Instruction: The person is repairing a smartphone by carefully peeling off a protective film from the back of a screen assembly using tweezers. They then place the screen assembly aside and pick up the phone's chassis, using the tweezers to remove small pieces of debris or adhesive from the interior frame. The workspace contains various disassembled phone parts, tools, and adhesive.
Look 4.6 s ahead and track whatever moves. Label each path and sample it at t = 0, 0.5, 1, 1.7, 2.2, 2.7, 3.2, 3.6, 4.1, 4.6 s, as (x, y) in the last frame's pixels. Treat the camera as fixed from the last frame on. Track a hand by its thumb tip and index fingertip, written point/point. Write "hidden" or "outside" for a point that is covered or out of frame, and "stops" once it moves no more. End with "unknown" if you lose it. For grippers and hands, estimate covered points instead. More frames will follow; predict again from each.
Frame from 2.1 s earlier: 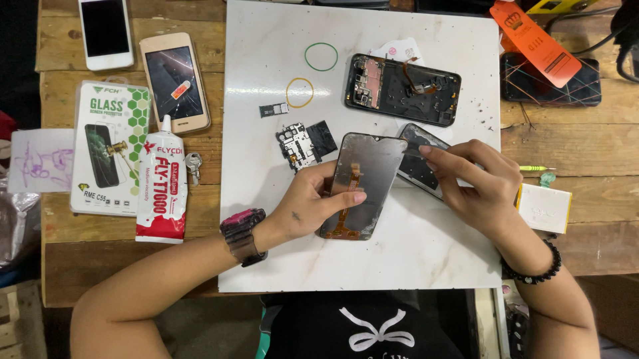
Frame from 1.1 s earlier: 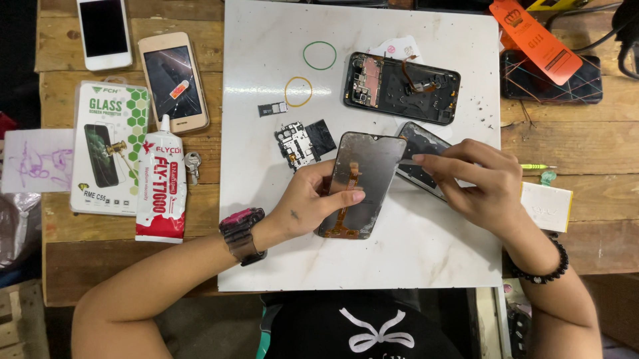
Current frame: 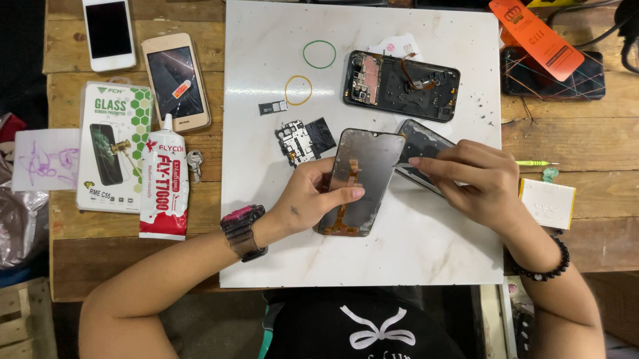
phone screen assembly with orange flex cable: (360, 182) (360, 181) (360, 182) (358, 180) (357, 179) (357, 176) (352, 164) (346, 158) stops
thin flat metal blade tool: (406, 166) (402, 167) (404, 167) (403, 162) (400, 170) (396, 175) (387, 188) (383, 186) (382, 182) (380, 194)
left hand: (359, 193)/(359, 183) (358, 192)/(357, 185) (358, 193)/(359, 184) (357, 192)/(357, 182) (356, 190)/(357, 180) (356, 187)/(358, 177) (351, 176)/(352, 166) (345, 168)/(346, 161) (345, 164)/(346, 157) (348, 165)/(348, 156)
right hand: (433, 169)/(417, 162) (428, 174)/(413, 164) (431, 174)/(415, 165) (426, 164)/(414, 158) (420, 175)/(408, 166) (416, 181)/(405, 173) (404, 190)/(394, 186) (397, 189)/(389, 184) (395, 186)/(388, 179) (393, 192)/(382, 190)

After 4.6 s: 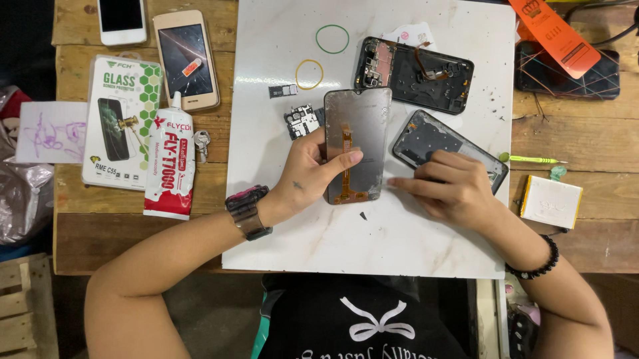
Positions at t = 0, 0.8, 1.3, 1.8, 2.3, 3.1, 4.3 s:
thin flat metal blade tool: (389, 185) (387, 183) (385, 183) (387, 183) (390, 180) (394, 178) (400, 174)
right hand: (402, 185)/(392, 182) (404, 183)/(391, 179) (401, 186)/(388, 180) (406, 184)/(390, 180) (407, 183)/(395, 178) (409, 181)/(400, 176) (421, 178)/(407, 168)

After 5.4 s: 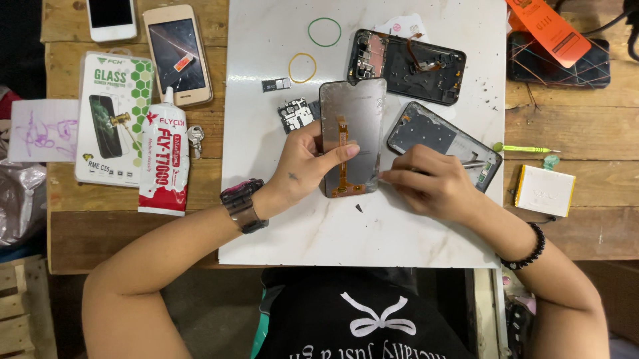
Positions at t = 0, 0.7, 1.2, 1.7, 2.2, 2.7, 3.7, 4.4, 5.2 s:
thin flat metal blade tool: (383, 179) (386, 179) (381, 183) (383, 187) (379, 191) (382, 188) (385, 179) (387, 180) (390, 162)
right hand: (395, 183)/(384, 176) (391, 176)/(389, 172) (391, 186)/(386, 179) (391, 192)/(386, 184) (389, 199)/(382, 191) (391, 192)/(389, 185) (390, 182)/(395, 177) (393, 187)/(397, 179) (400, 165)/(398, 162)

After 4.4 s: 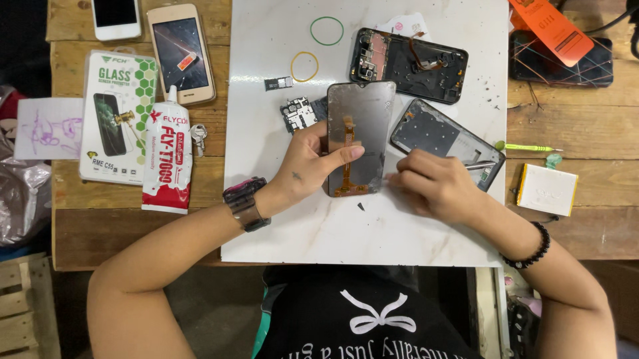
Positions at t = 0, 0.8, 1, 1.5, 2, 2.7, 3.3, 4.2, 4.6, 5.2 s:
phone screen assembly with orange flex cable: (359, 140) (360, 140) (360, 139) (357, 138) (358, 138) (358, 138) (359, 140) (362, 141) (373, 182) (386, 106)
thin flat metal blade tool: (388, 181) (392, 162) (391, 170) (387, 179) (384, 180) (385, 190) (392, 158) (390, 181) (479, 122) (500, 141)
left hand: (358, 151)/(358, 140) (359, 152)/(359, 138) (359, 151)/(359, 140) (357, 150)/(358, 136) (356, 151)/(356, 140) (360, 149)/(358, 139) (359, 151)/(359, 137) (360, 154)/(362, 139) (376, 191)/(375, 178) (265, 65)/(358, 77)
right hand: (395, 188)/(398, 179) (402, 166)/(400, 163) (396, 174)/(399, 172) (388, 181)/(395, 177) (392, 188)/(390, 178) (389, 195)/(390, 191) (398, 159)/(406, 160) (400, 186)/(403, 178) (427, 139)/(427, 88) (455, 132)/(464, 99)

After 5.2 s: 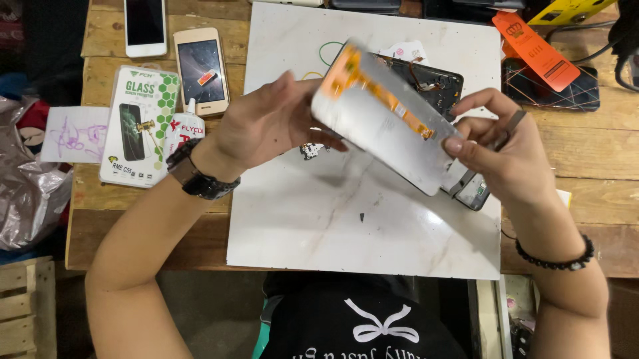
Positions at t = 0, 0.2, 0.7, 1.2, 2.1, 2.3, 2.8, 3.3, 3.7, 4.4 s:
phone screen assembly with orange flex cable: (387, 118) (382, 110) (380, 154) (378, 157) (377, 153) (379, 150) (381, 155) stops
thin flat metal blade tool: (489, 152) (448, 158) (424, 165) (367, 125) (361, 151) (361, 145) (363, 146) (363, 148) (362, 157) (362, 161)
left hand: (289, 77)/(364, 92) (336, 109)/(359, 93) (358, 137)/(363, 141) (358, 136)/(366, 141) (356, 133)/(363, 143) (355, 134)/(364, 139) (358, 140)/(365, 144) (358, 139)/(365, 144) (361, 140)/(358, 152) (359, 142)/(357, 153)
right hand: (449, 144)/(456, 116) (407, 169)/(423, 135) (424, 169)/(420, 156) (384, 154)/(364, 124) (376, 158)/(370, 151) (379, 152)/(367, 143) (378, 153)/(372, 144) (377, 155)/(373, 148) (378, 164)/(369, 159) (381, 168)/(371, 164)

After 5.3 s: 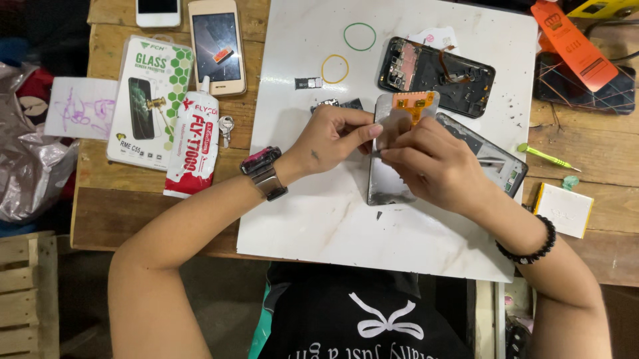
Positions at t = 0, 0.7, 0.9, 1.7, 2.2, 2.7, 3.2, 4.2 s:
phone screen assembly with orange flex cable: (401, 149) (400, 143) (399, 140) (400, 138) (398, 137) (397, 136) (398, 135) (381, 116)
thin flat metal blade tool: (379, 155) (380, 186) (380, 165) (380, 186) (380, 189) (378, 188) (379, 187) (480, 124)
left hand: (378, 129)/(375, 143) (378, 126)/(375, 137) (379, 124)/(374, 135) (379, 128)/(369, 135) (378, 127)/(366, 134) (377, 125)/(364, 135) (377, 124)/(363, 134) (358, 98)/(355, 111)
right hand: (393, 162)/(385, 155) (390, 186)/(394, 183) (394, 171)/(391, 169) (393, 191)/(390, 185) (394, 195)/(390, 188) (391, 196)/(385, 188) (393, 191)/(386, 186) (485, 125)/(490, 121)

